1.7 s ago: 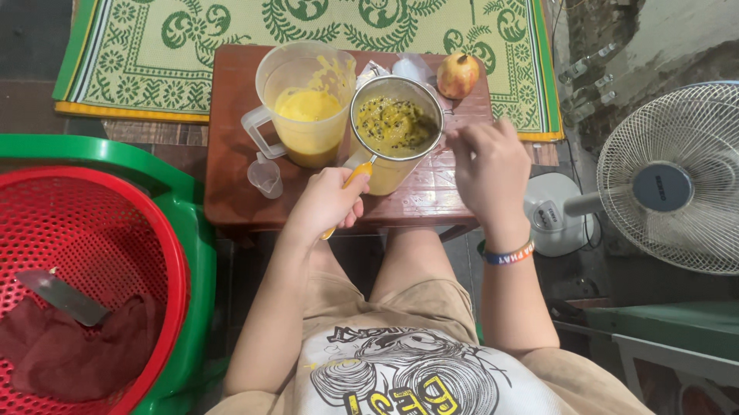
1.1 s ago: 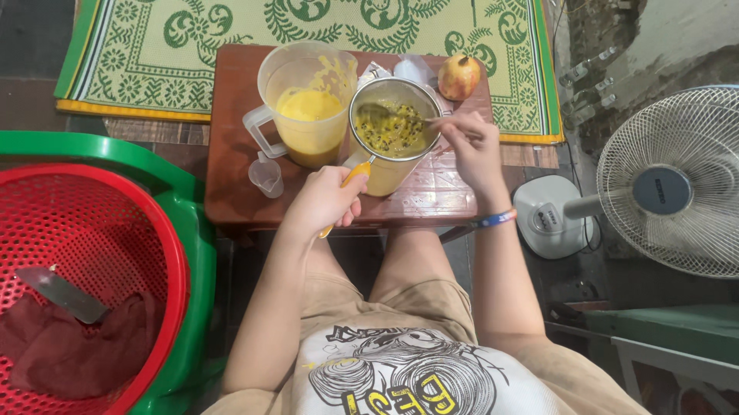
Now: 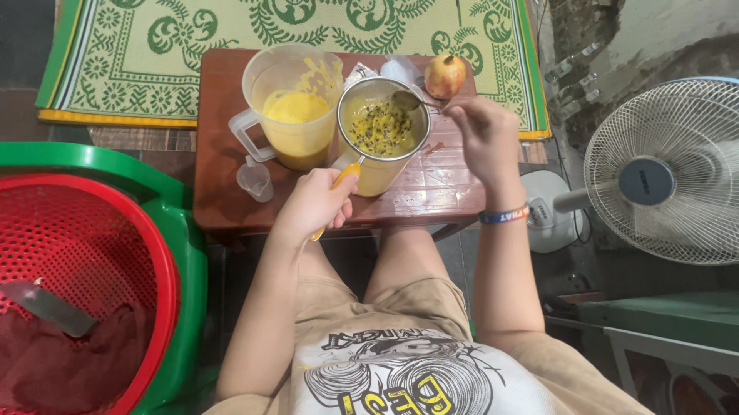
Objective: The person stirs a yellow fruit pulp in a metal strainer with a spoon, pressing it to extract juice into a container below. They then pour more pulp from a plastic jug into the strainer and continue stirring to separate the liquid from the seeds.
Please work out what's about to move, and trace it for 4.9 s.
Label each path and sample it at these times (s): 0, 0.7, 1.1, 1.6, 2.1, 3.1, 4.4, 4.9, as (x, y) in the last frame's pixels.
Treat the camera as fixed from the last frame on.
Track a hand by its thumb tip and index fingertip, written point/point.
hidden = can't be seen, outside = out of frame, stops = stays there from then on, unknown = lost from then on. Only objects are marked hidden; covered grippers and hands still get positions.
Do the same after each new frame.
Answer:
metal spoon: (439, 106) (415, 129) (403, 125) (382, 136) (390, 142) (392, 126) (398, 135) (407, 122)
right hand: (446, 109)/(443, 117) (425, 135)/(417, 133) (403, 130)/(401, 133) (380, 139)/(381, 148) (382, 145)/(390, 153) (386, 138)/(393, 141) (395, 143)/(396, 145) (402, 130)/(402, 136)

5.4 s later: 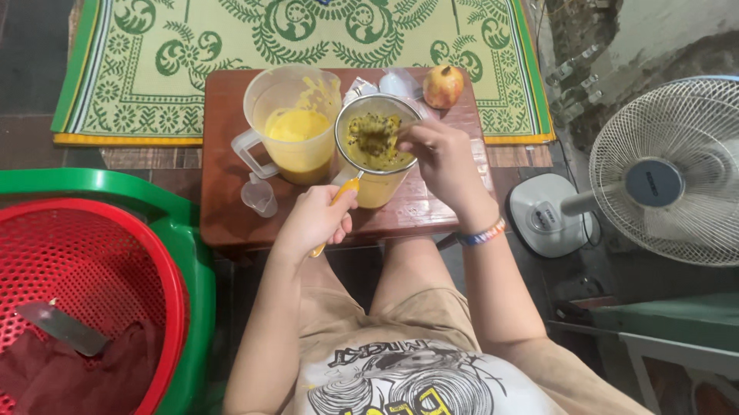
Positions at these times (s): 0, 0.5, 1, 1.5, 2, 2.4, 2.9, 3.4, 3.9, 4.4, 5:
metal strainer with yellow handle: (374, 141) (375, 141) (377, 143) (376, 141) (380, 124) (378, 144) (378, 143) (389, 140) stops
metal spoon: (395, 139) (425, 116) (407, 134) (429, 130) (458, 132) (462, 125) (423, 146) (403, 156) (411, 154) (433, 130) (428, 142)
large clear plastic jug with handle: (293, 124) (293, 124) (293, 124) (293, 124) (293, 124) (293, 124) (293, 124) (293, 124) (293, 127) (278, 118) (301, 93)
left hand: (354, 195)/(358, 213) (352, 196)/(356, 215) (354, 196)/(358, 217) (354, 194)/(355, 222) (356, 189)/(360, 214) (355, 197)/(360, 215) (357, 185)/(360, 210) (312, 148)/(284, 143) (275, 142)/(257, 153) (242, 121)/(234, 138) (266, 57)/(229, 74)
right hand: (395, 139)/(396, 147) (451, 112)/(432, 115) (424, 121)/(410, 134) (456, 118)/(434, 126) (491, 119)/(469, 127) (502, 119)/(475, 125) (443, 124)/(427, 139) (400, 146)/(402, 158) (413, 143)/(416, 156) (444, 117)/(436, 131) (443, 127)/(432, 139)

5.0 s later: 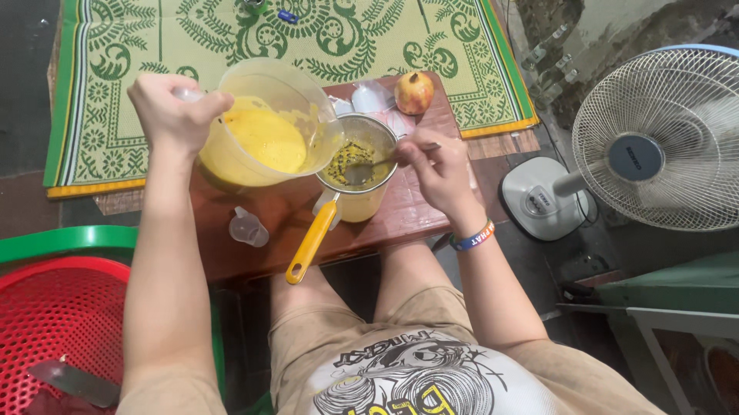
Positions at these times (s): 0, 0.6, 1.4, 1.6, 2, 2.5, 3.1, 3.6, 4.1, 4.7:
metal spoon: (391, 160) (391, 144) (413, 141) (415, 139) (403, 142) (409, 131) (410, 137) (407, 147) (398, 147) (403, 141)
large clear plastic jug with handle: (266, 127) (268, 136) (272, 140) (272, 140) (272, 141) (272, 142) (275, 143) (272, 140) (278, 135) (260, 134)
left hand: (226, 98)/(191, 121) (253, 104)/(220, 115) (284, 103)/(245, 107) (280, 102)/(234, 110) (270, 105)/(228, 115) (278, 103)/(234, 112) (292, 104)/(240, 114) (259, 101)/(214, 120) (261, 95)/(217, 119) (208, 114)/(202, 150)
right hand: (403, 145)/(396, 155) (401, 140)/(396, 142) (430, 131)/(418, 138) (432, 131)/(421, 136) (413, 138)/(410, 149) (418, 128)/(414, 136) (429, 122)/(419, 130) (417, 128)/(408, 143) (416, 142)/(402, 151) (427, 127)/(411, 141)

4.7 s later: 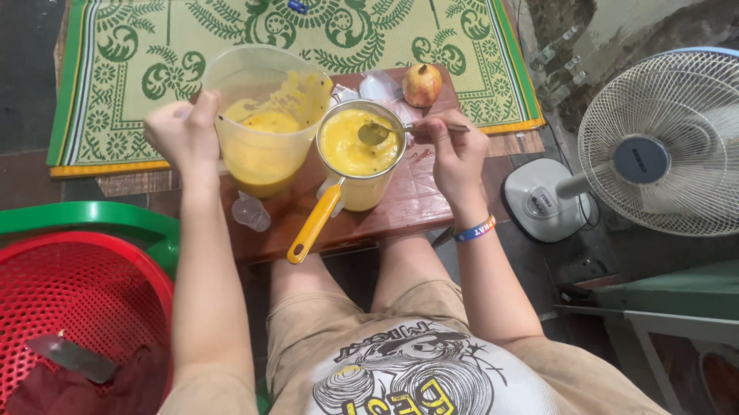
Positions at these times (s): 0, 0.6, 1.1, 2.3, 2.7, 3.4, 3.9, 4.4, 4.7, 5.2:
metal spoon: (410, 129) (410, 130) (407, 134) (393, 143) (392, 138) (391, 129) (402, 115) (405, 132) (385, 132) (382, 139)
large clear plastic jug with handle: (266, 119) (267, 136) (258, 145) stops
left hand: (215, 95)/(207, 131) (234, 137)/(238, 155) (267, 182)/(264, 188) (333, 201)/(330, 212) stops
right hand: (435, 115)/(418, 130) (430, 115)/(417, 126) (414, 123)/(416, 132) (399, 135)/(395, 141) (391, 130)/(383, 131) (408, 118)/(393, 126) (407, 113)/(401, 119) (408, 112)/(400, 146) (408, 110)/(396, 128) (403, 118)/(387, 136)

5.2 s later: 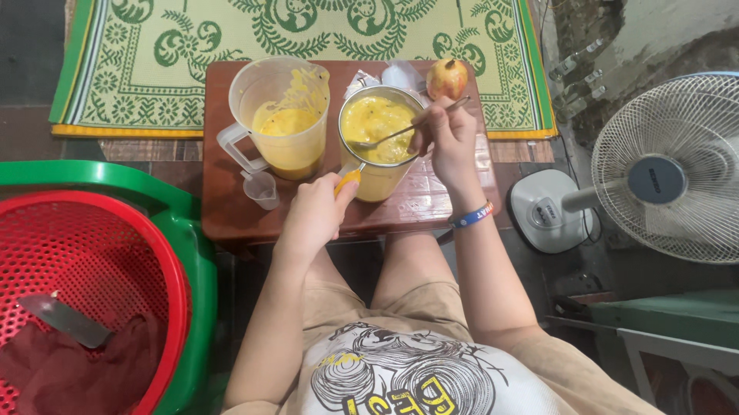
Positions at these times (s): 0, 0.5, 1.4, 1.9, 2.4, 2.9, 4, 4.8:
metal spoon: (412, 126) (411, 121) (430, 98) (424, 91) (430, 105) (425, 132) (428, 122) (418, 122)
right hand: (437, 106)/(417, 123) (436, 105)/(416, 119) (447, 85)/(431, 99) (439, 82)/(424, 92) (439, 104)/(438, 116) (435, 94)/(429, 127) (421, 120)/(427, 124) (419, 117)/(420, 125)

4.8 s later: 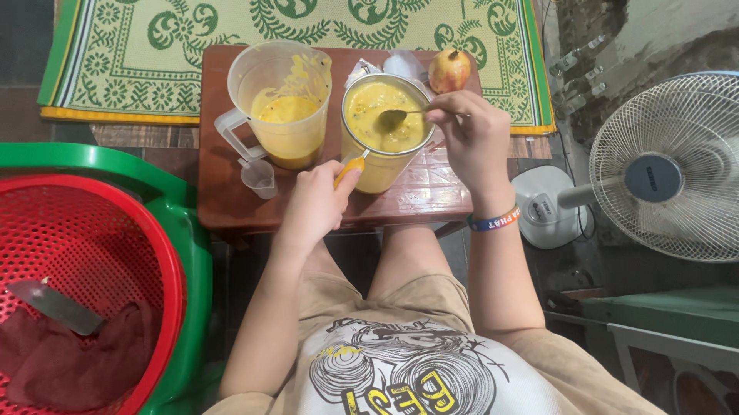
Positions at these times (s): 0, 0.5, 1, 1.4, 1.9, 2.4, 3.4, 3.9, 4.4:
metal spoon: (423, 112) (430, 112) (422, 109) (447, 98) (449, 113) (452, 108) (461, 106) (457, 112) (450, 100)
right hand: (424, 107)/(425, 115) (435, 105)/(437, 111) (427, 104)/(428, 109) (448, 91)/(451, 94) (463, 88)/(447, 110) (462, 99)/(456, 105) (476, 93)/(461, 106) (482, 89)/(459, 107) (473, 95)/(461, 95)

